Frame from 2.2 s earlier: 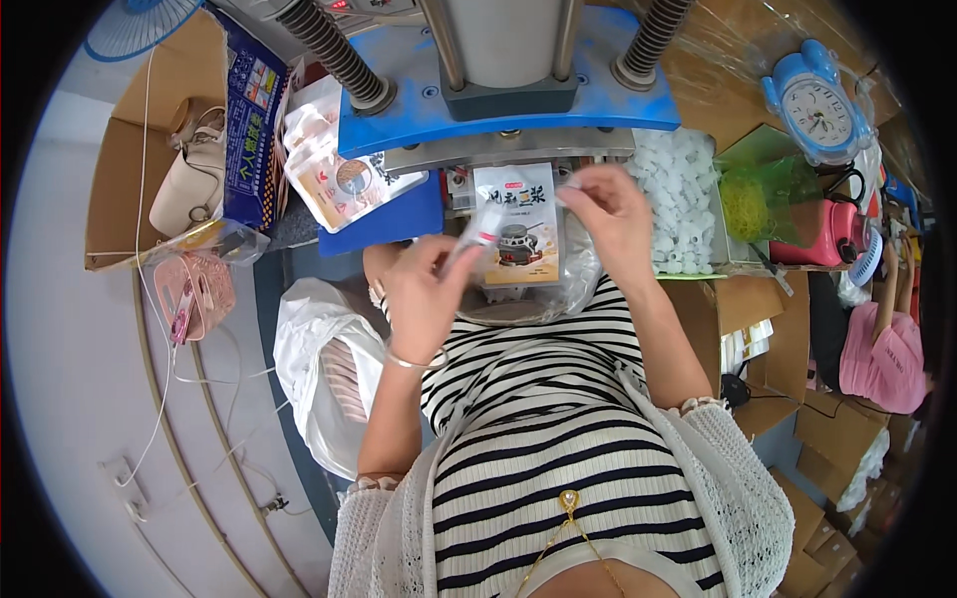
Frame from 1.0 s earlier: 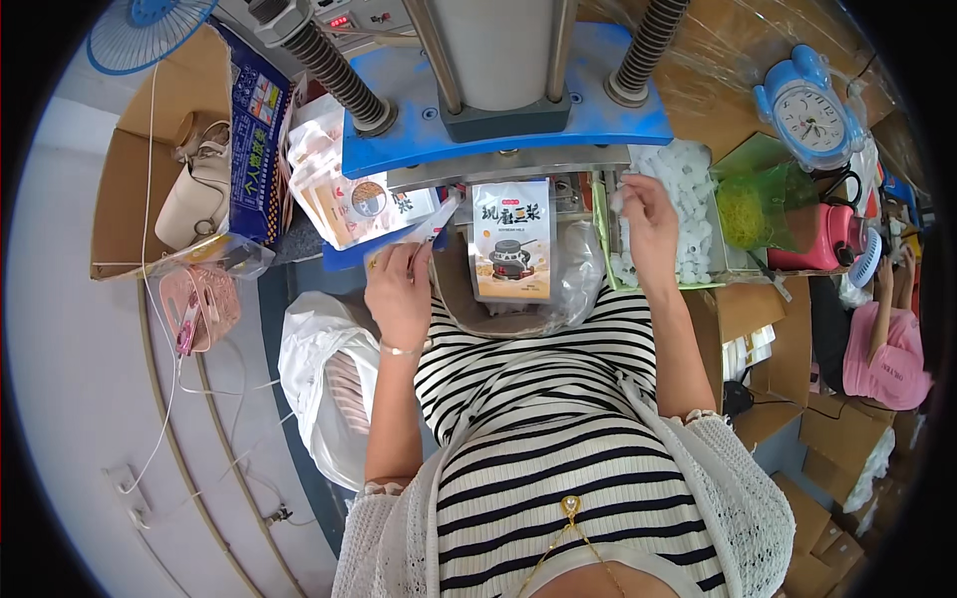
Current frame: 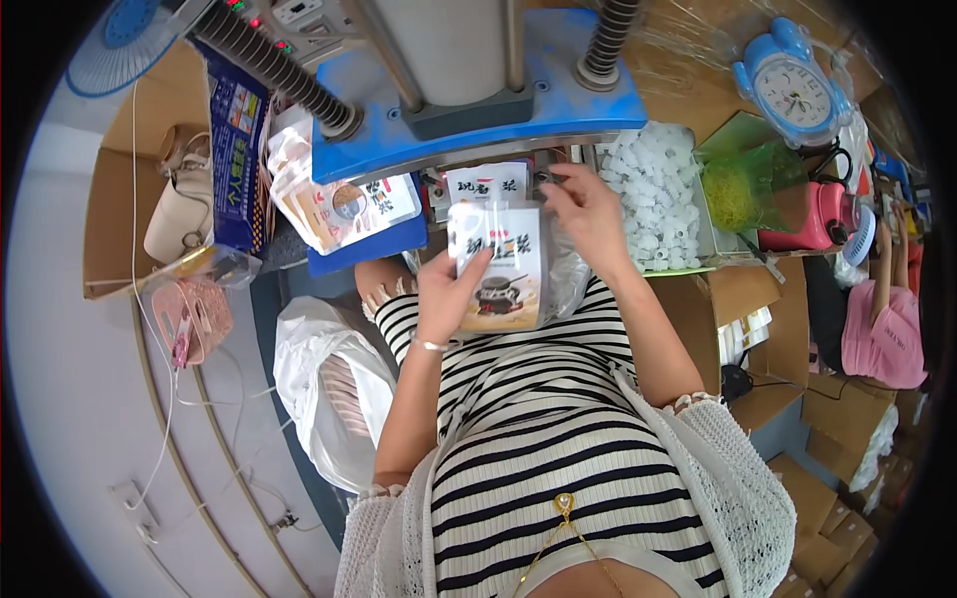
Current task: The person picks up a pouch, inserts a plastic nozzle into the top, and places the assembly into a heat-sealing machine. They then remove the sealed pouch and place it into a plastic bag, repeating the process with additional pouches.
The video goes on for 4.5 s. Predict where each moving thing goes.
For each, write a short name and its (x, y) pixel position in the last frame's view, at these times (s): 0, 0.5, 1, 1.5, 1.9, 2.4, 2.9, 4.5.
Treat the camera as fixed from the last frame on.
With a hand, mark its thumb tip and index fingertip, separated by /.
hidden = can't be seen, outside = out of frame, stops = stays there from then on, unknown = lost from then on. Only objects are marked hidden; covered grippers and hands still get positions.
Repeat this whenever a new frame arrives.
printed soy milk pouch: (489, 191) (544, 203) (568, 270) (537, 309) hidden hidden hidden hidden
printed soy milk pouch: (496, 269) (465, 285) (466, 306) (456, 308) (482, 257) (487, 235) (487, 235) hidden
printed soy milk pouch: (356, 205) (356, 205) (356, 205) (356, 205) (356, 205) (359, 206) (395, 243) (494, 244)
printed soy milk pouch: hidden hidden hidden hidden hidden hidden (324, 201) (364, 231)
white plastic nozzle: hidden (550, 157) (582, 202) (518, 239) hidden hidden hidden hidden
white plastic nozzle: (495, 200) (448, 212) (446, 230) (440, 232) (473, 181) hidden hidden hidden
white plastic nozzle: hidden hidden hidden hidden hidden (607, 160) (536, 205) hidden
left hand: (485, 255)/(486, 255) (446, 277)/(449, 270) (445, 297)/(448, 288) (440, 304)/(444, 297) (471, 233)/(476, 238) (414, 216)/(374, 203) (376, 259)/(368, 259) (409, 243)/(388, 236)
right hand: (551, 185)/(551, 175) (591, 178)/(595, 173) (614, 227)/(605, 221) (582, 224)/(582, 205) (600, 187)/(592, 165) (616, 167)/(608, 150) (548, 206)/(548, 190) (607, 170)/(604, 161)

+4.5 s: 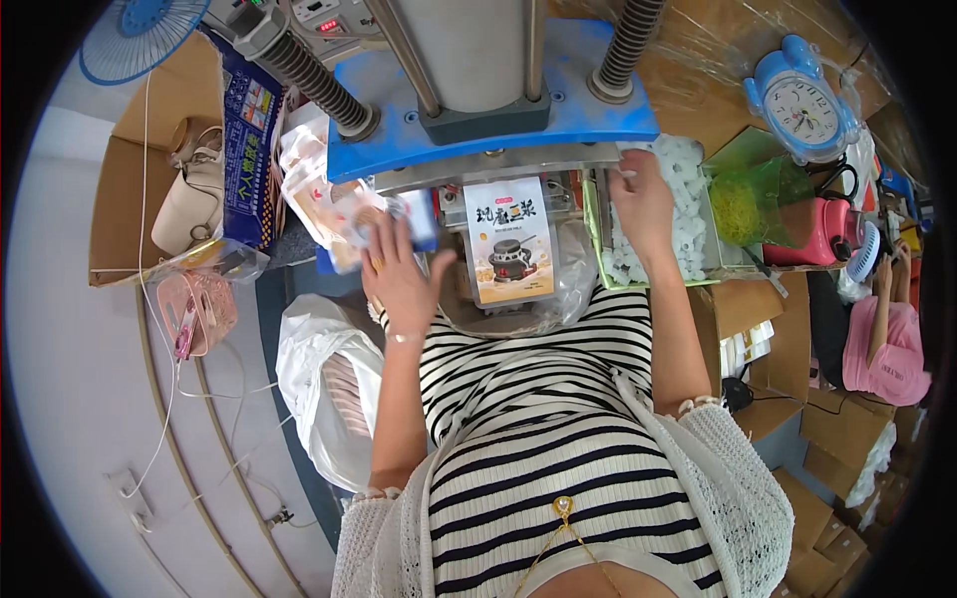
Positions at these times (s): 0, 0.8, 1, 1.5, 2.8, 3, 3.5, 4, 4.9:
printed soy milk pouch: (381, 221) (500, 250) (502, 245) (497, 237) hidden hidden hidden hidden hidden
printed soy milk pouch: hidden (346, 196) (346, 196) (389, 230) (487, 233) (487, 233) hidden hidden hidden
printed soy milk pouch: hidden hidden hidden hidden (414, 233) (483, 274) (517, 279) (525, 272) (494, 240)
printed soy milk pouch: hidden hidden hidden hidden hidden (360, 197) (360, 197) (360, 197) (388, 237)
white plastic nozzle: (625, 170) (495, 176) hidden hidden hidden hidden hidden hidden hidden
white plastic nozzle: hidden hidden hidden hidden (615, 180) (560, 211) (523, 222) (528, 217) hidden
left hand: (424, 236)/(404, 228) (496, 223)/(496, 226) (471, 225)/(445, 222) (408, 249)/(397, 240) (416, 249)/(400, 243) (473, 266)/(467, 270) (508, 265)/(513, 271) (521, 256)/(521, 264) (422, 258)/(413, 241)
right hand: (622, 176)/(619, 167) (569, 185)/(563, 174) (611, 188)/(607, 170) (600, 190)/(597, 183) (610, 187)/(616, 173) (573, 195)/(575, 184) (523, 210)/(521, 207) (526, 210)/(524, 203) (604, 178)/(604, 166)

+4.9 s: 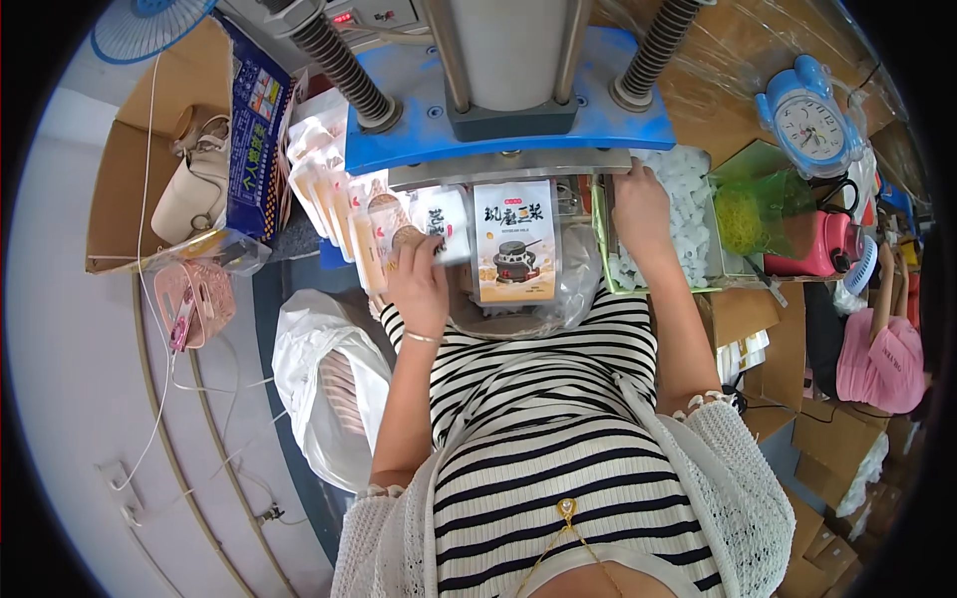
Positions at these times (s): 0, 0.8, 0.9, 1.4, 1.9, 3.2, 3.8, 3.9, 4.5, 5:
printed soy milk pouch: (414, 235) (425, 256) (463, 257) (526, 280) (512, 248) hidden hidden hidden hidden hidden
printed soy milk pouch: hidden (392, 212) (392, 212) (392, 212) (387, 217) (526, 279) (518, 236) (516, 241) (516, 241) hidden
printed soy milk pouch: hidden hidden hidden hidden hidden (386, 202) (386, 202) (376, 204) (524, 277) (517, 246)
white plastic nozzle: hidden (569, 223) (564, 214) (530, 208) hidden hidden hidden hidden hidden hidden
white plastic nozzle: hidden hidden hidden hidden (621, 187) (541, 225) hidden hidden hidden hidden
white plastic nozzle: hidden hidden hidden hidden hidden hidden hidden (621, 198) (543, 218) hidden
left hand: (442, 258)/(435, 241) (430, 267)/(422, 256) (454, 266)/(446, 258) (523, 258)/(525, 264) (416, 216)/(404, 199) (527, 269)/(516, 274) (499, 214)/(485, 215) (452, 211)/(430, 206) (517, 265)/(506, 267) (504, 219)/(497, 225)
right hand: (621, 188)/(621, 177) (586, 218)/(577, 211) (582, 211)/(570, 201) (558, 217)/(548, 208) (623, 197)/(622, 181) (549, 213)/(540, 205) (628, 208)/(628, 192) (621, 206)/(622, 190) (550, 212)/(538, 192) (630, 203)/(630, 201)

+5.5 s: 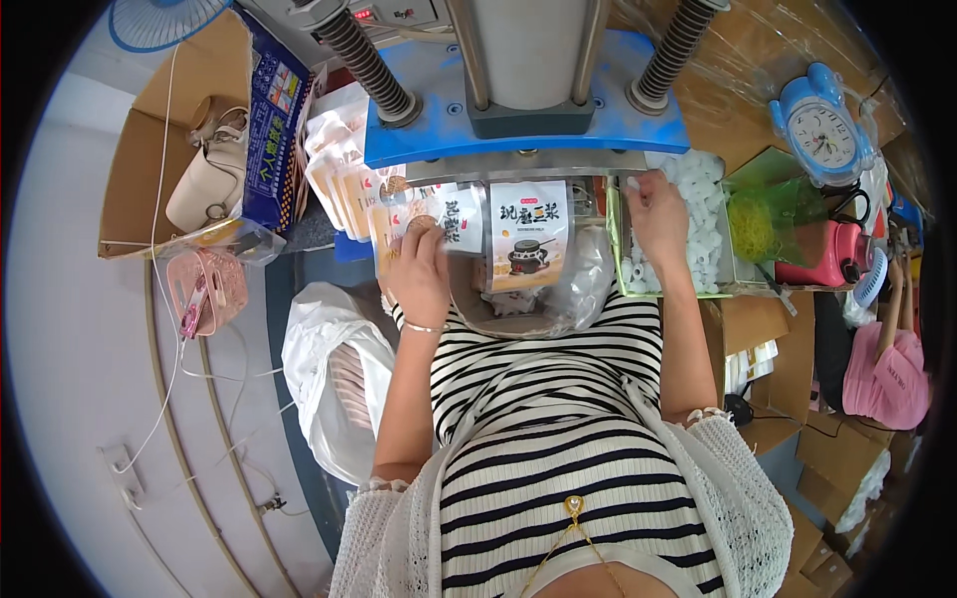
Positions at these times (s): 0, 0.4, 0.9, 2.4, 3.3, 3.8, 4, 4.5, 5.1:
printed soy milk pouch: (428, 227) (536, 262) (531, 252) hidden hidden hidden hidden hidden hidden
printed soy milk pouch: hidden (416, 208) (416, 208) (526, 250) hidden hidden hidden hidden hidden
printed soy milk pouch: hidden hidden hidden (391, 210) (537, 283) (545, 282) (549, 277) (541, 246) (541, 246)
printed soy milk pouch: hidden hidden hidden hidden (426, 221) (426, 221) (426, 221) (431, 218) (540, 262)
white plastic nozzle: (634, 184) (570, 220) (532, 186) hidden hidden hidden hidden hidden hidden
left hand: (445, 242)/(432, 229) (524, 267)/(516, 269) (518, 233)/(522, 241) (511, 230)/(506, 238) (533, 263)/(527, 269) (541, 264)/(540, 265) (543, 258)/(542, 261) (478, 222)/(460, 220) (535, 263)/(526, 268)
right hand: (635, 191)/(638, 184) (584, 209)/(576, 197) (618, 199)/(619, 189) (639, 223)/(638, 213) (557, 220)/(550, 206) (552, 218)/(547, 204) (569, 213)/(568, 196) (639, 225)/(636, 209) (575, 207)/(571, 189)

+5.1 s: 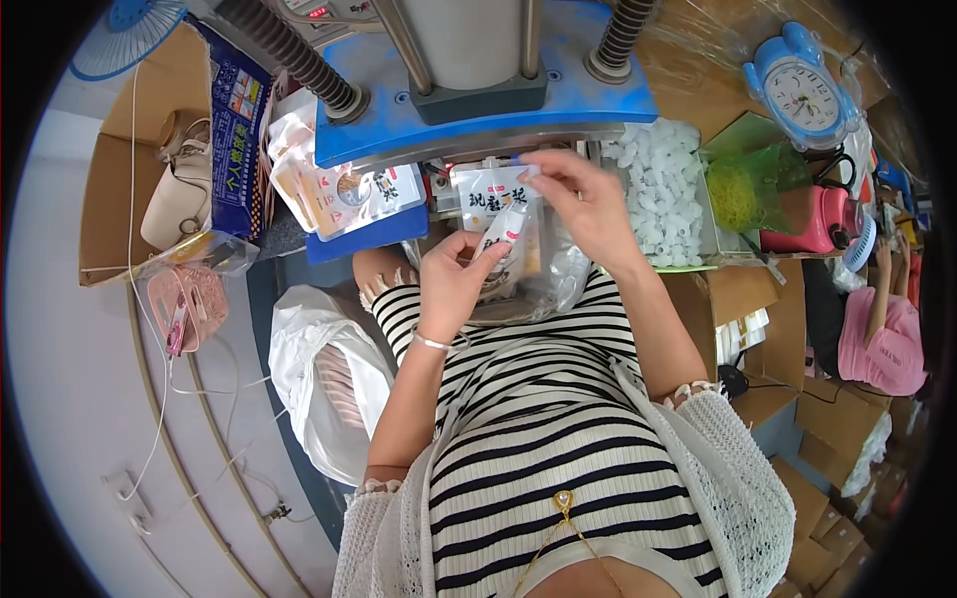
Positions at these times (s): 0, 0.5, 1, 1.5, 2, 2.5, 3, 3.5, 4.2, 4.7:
printed soy milk pouch: (502, 247) (507, 249) (510, 222) (490, 225) (490, 225) hidden hidden hidden hidden hidden
printed soy milk pouch: (363, 194) (363, 194) (363, 194) (389, 239) (477, 243) (505, 246) (472, 243) (472, 243) hidden hidden
printed soy milk pouch: hidden hidden hidden hidden (334, 179) (334, 179) (278, 192) (283, 221) (379, 214) (514, 250)
white plastic nozzle: (528, 175) (534, 189) (521, 184) (505, 178) (488, 172) hidden hidden hidden hidden hidden
white plastic nozzle: hidden hidden hidden (608, 166) (545, 178) (500, 167) hidden hidden hidden hidden
white plastic nozzle: hidden hidden hidden hidden hidden hidden hidden (583, 191) (535, 188) (517, 178)
left hand: (501, 247)/(493, 253) (506, 243)/(506, 247) (491, 195)/(493, 205) (421, 248)/(405, 233) (469, 246)/(463, 254) (494, 218)/(497, 226) (301, 172)/(267, 148) (318, 209)/(279, 181) (406, 219)/(399, 217) (499, 231)/(496, 240)
right hand: (540, 182)/(536, 162) (538, 183)/(534, 166) (600, 177)/(601, 158) (607, 175)/(608, 158) (546, 179)/(544, 158) (549, 182)/(548, 165) (594, 189)/(586, 167) (584, 195)/(589, 175) (538, 188)/(542, 172) (517, 179)/(516, 161)

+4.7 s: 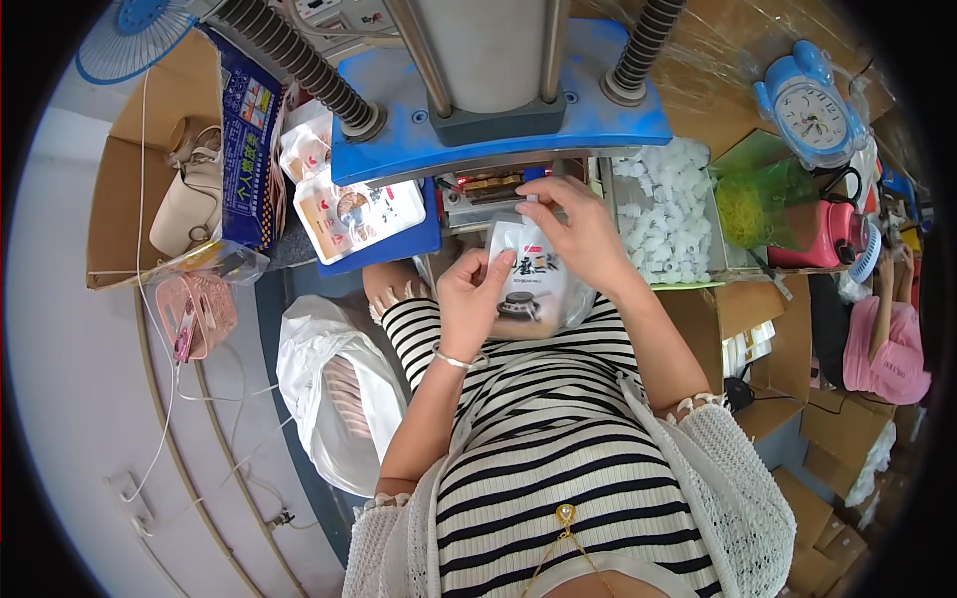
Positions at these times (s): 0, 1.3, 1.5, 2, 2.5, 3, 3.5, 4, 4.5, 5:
printed soy milk pouch: (525, 278) (510, 243) (510, 243) hidden hidden hidden hidden hidden hidden hidden
printed soy milk pouch: (359, 211) (387, 240) (379, 253) (364, 243) (391, 272) (548, 291) (502, 249) (506, 248) hidden hidden
printed soy milk pouch: hidden hidden hidden hidden (376, 229) (376, 229) (376, 229) (415, 248) (530, 290) (506, 254)
white plastic nozzle: hidden (627, 184) (610, 201) (546, 217) (560, 223) (553, 225) hidden hidden hidden hidden
white plastic nozzle: hidden hidden hidden hidden hidden hidden hidden (630, 193) (538, 236) hidden
left hand: (510, 258)/(507, 266) (439, 250)/(413, 232) (410, 269)/(394, 261) (372, 270)/(371, 257) (420, 284)/(412, 279) (532, 269)/(527, 280) (482, 230)/(473, 244) (421, 274)/(405, 274) (528, 281)/(521, 284) (478, 238)/(470, 240)
right hand: (530, 209)/(528, 190) (627, 194)/(629, 183) (604, 204)/(608, 193) (554, 225)/(559, 212) (551, 233)/(555, 220) (547, 226)/(546, 209) (621, 245)/(616, 226) (625, 207)/(631, 191) (539, 235)/(531, 228) (620, 207)/(622, 194)

